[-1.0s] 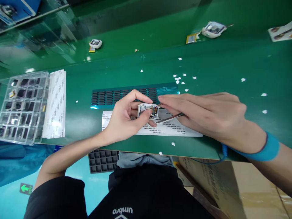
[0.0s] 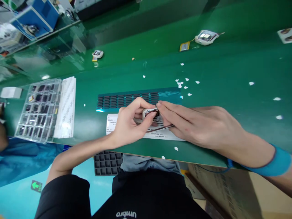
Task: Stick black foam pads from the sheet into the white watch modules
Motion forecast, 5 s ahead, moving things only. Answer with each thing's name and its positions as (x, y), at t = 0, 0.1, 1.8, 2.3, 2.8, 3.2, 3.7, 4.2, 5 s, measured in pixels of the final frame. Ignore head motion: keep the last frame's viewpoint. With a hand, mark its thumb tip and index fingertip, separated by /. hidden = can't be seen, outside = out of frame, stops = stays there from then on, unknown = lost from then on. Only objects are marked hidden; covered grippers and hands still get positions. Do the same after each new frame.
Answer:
metal tweezers: (162, 128) (162, 128) hidden hidden hidden (203, 80) (192, 103) (192, 103) (221, 75)
white watch module with battery: (151, 115) (151, 113) hidden hidden (163, 132) (164, 131) (165, 130) (164, 130) (157, 117)

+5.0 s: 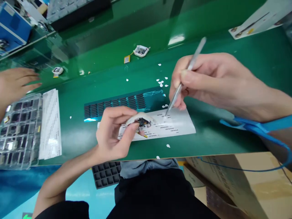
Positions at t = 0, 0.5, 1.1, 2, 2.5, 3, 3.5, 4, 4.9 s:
metal tweezers: (186, 75) (177, 85) (176, 84) hidden hidden (163, 108) (173, 88) (166, 83) (160, 93)
white watch module with battery: (141, 121) (149, 120) (149, 119) (147, 125) (143, 121) (141, 116) (136, 110) (138, 112) (139, 113)
left hand: (139, 124)/(142, 117) (148, 127)/(151, 112) (146, 126)/(151, 111) (149, 124)/(149, 118) (145, 116)/(137, 114) (139, 111)/(139, 106) (137, 107)/(132, 105) (138, 110)/(136, 110) (135, 110)/(138, 111)
right hand: (177, 77)/(177, 92) (160, 89)/(161, 103) (158, 91)/(162, 104) unknown

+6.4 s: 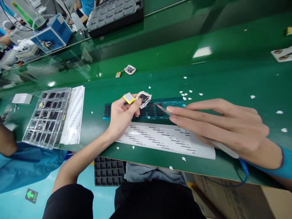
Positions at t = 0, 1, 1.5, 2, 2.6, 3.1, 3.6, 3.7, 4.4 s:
metal tweezers: (196, 131) (183, 138) (184, 139) (191, 136) (188, 134) (196, 134) (198, 130) (198, 128) (193, 127)
white watch module with battery: (143, 99) (145, 105) (146, 106) (147, 105) (147, 103) (146, 102) (105, 62) (94, 70) hidden
white watch module with battery: (130, 70) (130, 70) (130, 70) (130, 70) (130, 70) (130, 70) (130, 70) (130, 70) (112, 74)
small black foam pad: (155, 104) (149, 113) (149, 114) hidden hidden hidden hidden hidden hidden
left hand: (144, 100)/(140, 99) (151, 106)/(139, 111) (151, 105)/(139, 112) (154, 105)/(143, 106) (153, 104)/(141, 104) (156, 106)/(140, 102) (114, 65)/(106, 60) (99, 67)/(96, 64) (114, 74)/(110, 70)
right hand: (187, 118)/(170, 119) (180, 123)/(157, 123) (177, 128)/(155, 128) (186, 127)/(168, 115) (173, 125)/(163, 117) (179, 125)/(172, 115) (181, 118)/(181, 119) (181, 115)/(184, 116) (180, 116)/(171, 118)

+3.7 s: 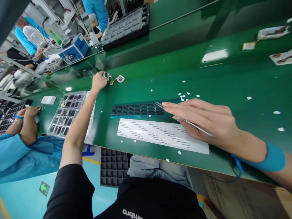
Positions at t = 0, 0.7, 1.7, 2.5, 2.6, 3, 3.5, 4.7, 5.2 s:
metal tweezers: (184, 119) (183, 120) (190, 122) (188, 120) (187, 121) (186, 130) (184, 127) (187, 123) (192, 113)
white watch module with battery: (105, 76) hidden (105, 85) stops
white watch module with battery: (120, 79) (120, 79) (165, 110) (160, 115) (162, 117) (160, 119) (160, 117) (162, 118) (169, 121)
left hand: (109, 74)/(108, 71) (122, 79)/(118, 76) (171, 112)/(177, 105) (171, 114)/(170, 114) (174, 115)/(170, 118) (177, 121)/(166, 122) (171, 115)/(161, 111) (166, 118)/(161, 119) (174, 129)/(171, 116)
right hand: (175, 112)/(167, 107) (174, 113)/(165, 113) (176, 109)/(171, 112) (176, 110)/(173, 113) (174, 109)/(170, 113) (184, 114)/(165, 114) (176, 110)/(166, 113) (172, 116)/(166, 118) (166, 115)/(175, 123)

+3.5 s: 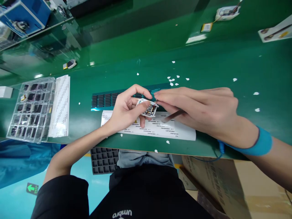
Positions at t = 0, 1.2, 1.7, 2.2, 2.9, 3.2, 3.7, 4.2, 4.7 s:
metal tweezers: (173, 116) (178, 112) (184, 99) (222, 82) (182, 102) (189, 97) (205, 69) (197, 73) (194, 73)
white watch module with battery: (147, 108) (150, 110) (158, 112) (165, 129) (166, 124) (165, 123) (160, 112) stops
left hand: (160, 103)/(149, 99) (154, 107)/(149, 109) (164, 120)/(161, 105) (170, 134)/(173, 129) (165, 126)/(171, 122) (165, 125)/(169, 121) (167, 118)/(171, 109) (165, 124)/(173, 108) (162, 120)/(171, 107)
right hand: (165, 97)/(154, 101) (161, 105)/(154, 108) (155, 104)/(164, 113) (226, 45)/(199, 95) (168, 103)/(175, 114) (174, 104)/(184, 112) (172, 72)/(186, 89) (170, 81)/(177, 98) (170, 81)/(175, 98)

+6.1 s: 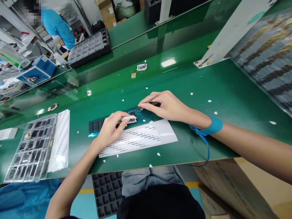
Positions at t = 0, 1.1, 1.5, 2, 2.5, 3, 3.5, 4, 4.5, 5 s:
metal tweezers: hidden (155, 97) (152, 110) (155, 120) (152, 136) (149, 138) (154, 136) (152, 131) (155, 130) (147, 125)
white watch module with battery: (130, 119) (136, 124) (114, 105) (120, 116) (116, 115) (118, 117) (121, 116) (119, 115) (119, 113) (121, 115)
small black foam pad: hidden (135, 96) (128, 101) (125, 107) (123, 120) (122, 123) (124, 123) hidden hidden hidden
left hand: (128, 118)/(132, 118) (129, 121)/(133, 120) (112, 106)/(115, 107) (121, 114)/(123, 114) (119, 116)/(111, 120) (121, 120)/(111, 122) (124, 118)/(117, 123) (125, 115)/(117, 120) stops

